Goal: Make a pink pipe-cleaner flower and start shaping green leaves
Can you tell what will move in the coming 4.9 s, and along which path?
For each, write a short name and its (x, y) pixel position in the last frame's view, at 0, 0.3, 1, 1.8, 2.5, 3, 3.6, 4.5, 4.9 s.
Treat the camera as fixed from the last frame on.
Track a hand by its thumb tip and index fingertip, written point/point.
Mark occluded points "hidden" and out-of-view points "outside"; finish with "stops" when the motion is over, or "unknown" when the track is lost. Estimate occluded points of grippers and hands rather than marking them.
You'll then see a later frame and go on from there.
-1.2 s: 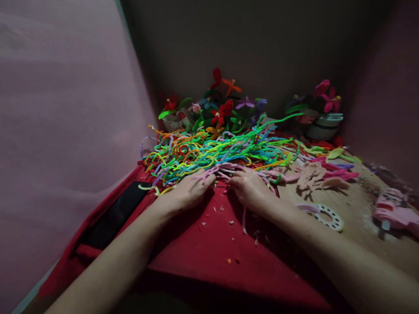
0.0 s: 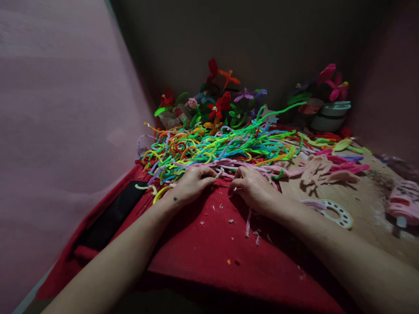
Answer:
white flower stamens on thin wire stem: (219, 173) (220, 172) (235, 184) (240, 183) (235, 184) (224, 173) (225, 171) (227, 180) (227, 175)
light pink pipe cleaner: (249, 221) (249, 221) (246, 213) (246, 202) (245, 208) (244, 207) (245, 207) (231, 212) (233, 207)
left hand: (218, 180)/(220, 182) (219, 181)/(219, 182) (231, 188)/(233, 187) (223, 180)/(225, 182) (234, 195)/(230, 196) (215, 178)/(215, 183) (217, 178)/(218, 180) (224, 181)/(224, 186) (217, 181)/(219, 183)
right hand: (235, 188)/(230, 194) (230, 181)/(223, 178) (232, 177)/(232, 180) (237, 170)/(242, 175) (236, 170)/(239, 174) (231, 180)/(233, 187) (229, 180)/(233, 187) (226, 182)/(223, 181) (233, 171)/(236, 175)

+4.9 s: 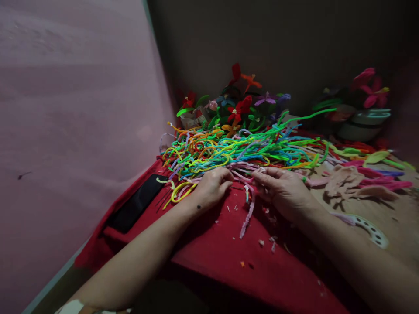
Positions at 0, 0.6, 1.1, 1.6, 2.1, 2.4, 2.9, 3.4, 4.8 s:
white flower stamens on thin wire stem: (245, 177) (247, 171) (269, 171) (270, 167) (267, 170) (268, 171) (273, 167) (325, 173) (300, 159)
tape roll with white perforated core: (367, 230) (367, 230) (367, 230) (367, 230) (367, 230) (367, 230) (367, 230) (367, 229) (340, 199)
light pink pipe cleaner: (251, 208) (262, 204) (273, 211) stops
left hand: (233, 182)/(235, 184) (237, 169)/(239, 172) (273, 173)/(267, 177) (270, 176)/(271, 176) (264, 177)/(266, 183) (271, 178)/(269, 182) (269, 171)/(263, 181) (324, 175)/(311, 182) (298, 164)/(308, 172)
right hand: (253, 173)/(255, 178) (261, 168)/(258, 171) (274, 166)/(273, 169) (274, 165)/(272, 170) (271, 169)/(266, 166) (270, 170)/(266, 170) (292, 170)/(284, 164) (377, 243)/(362, 213) (380, 197)/(334, 173)

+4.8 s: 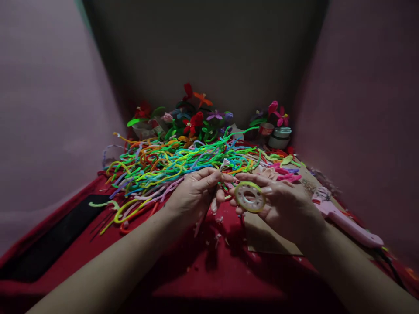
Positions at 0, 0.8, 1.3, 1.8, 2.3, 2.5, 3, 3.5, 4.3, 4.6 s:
white flower stamens on thin wire stem: (224, 169) (226, 175) (226, 174) (229, 178) (233, 187) (235, 188) (238, 185) (241, 188) (240, 185) (240, 185)
tape roll with white perforated core: (249, 196) (234, 198) (240, 196) hidden hidden hidden hidden (241, 203) (245, 202) (245, 201)
left hand: (222, 173)/(230, 179) (225, 179)/(229, 184) (227, 180)/(228, 187) (230, 182)/(233, 189) (234, 188)/(233, 198) (236, 189)/(234, 198) (237, 193)/(234, 202) (238, 193)/(234, 204) (234, 197)/(245, 191) (235, 194)/(240, 190)
right hand: (262, 192)/(243, 178) (236, 203)/(237, 175) (239, 200)/(227, 186) (237, 192)/(233, 199) (237, 191)/(235, 202) (236, 191)/(235, 201) (237, 190)/(236, 201) (239, 191)/(233, 195) (239, 190)/(237, 198) (240, 190)/(235, 191)

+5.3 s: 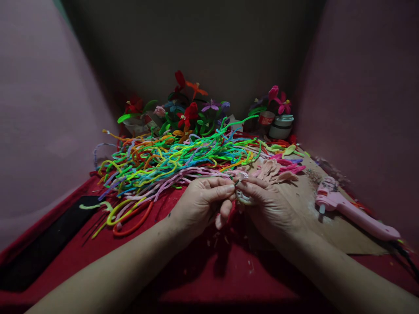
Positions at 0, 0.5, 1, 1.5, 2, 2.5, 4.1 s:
left hand: (235, 187)/(239, 196) (231, 193)/(236, 190) (235, 191)/(230, 207) (234, 192)/(236, 199) (235, 192)/(235, 202) (236, 196)/(236, 196) (238, 194)/(234, 201)
right hand: (239, 185)/(241, 184) (237, 187)/(237, 184) (236, 192)/(234, 194) (236, 187)/(236, 187) (237, 191)/(236, 195) (237, 186)/(237, 191) (240, 184)/(242, 185)

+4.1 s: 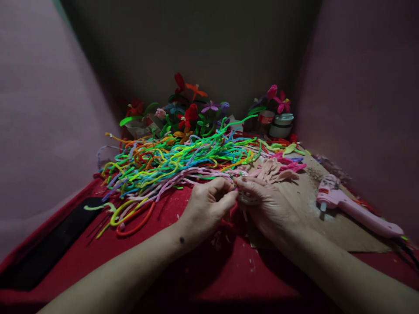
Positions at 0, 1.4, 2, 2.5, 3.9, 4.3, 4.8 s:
left hand: (238, 193)/(235, 200) (246, 196)/(243, 200) (234, 193)/(234, 194) (236, 188)/(236, 200) (238, 194)/(238, 201) (236, 187)/(235, 197) (235, 192)/(237, 196)

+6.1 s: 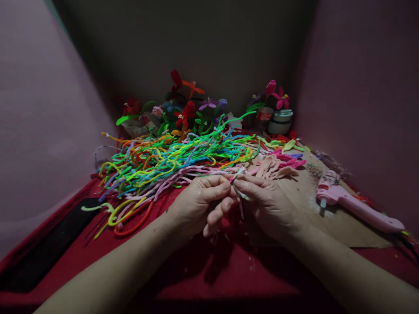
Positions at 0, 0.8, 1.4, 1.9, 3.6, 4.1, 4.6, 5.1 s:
left hand: (232, 184)/(234, 195) (233, 185)/(234, 194) (232, 185)/(229, 198) (233, 195)/(234, 196) (233, 189)/(236, 201) (231, 190)/(231, 202) (237, 192)/(234, 196) (233, 188)/(234, 197)

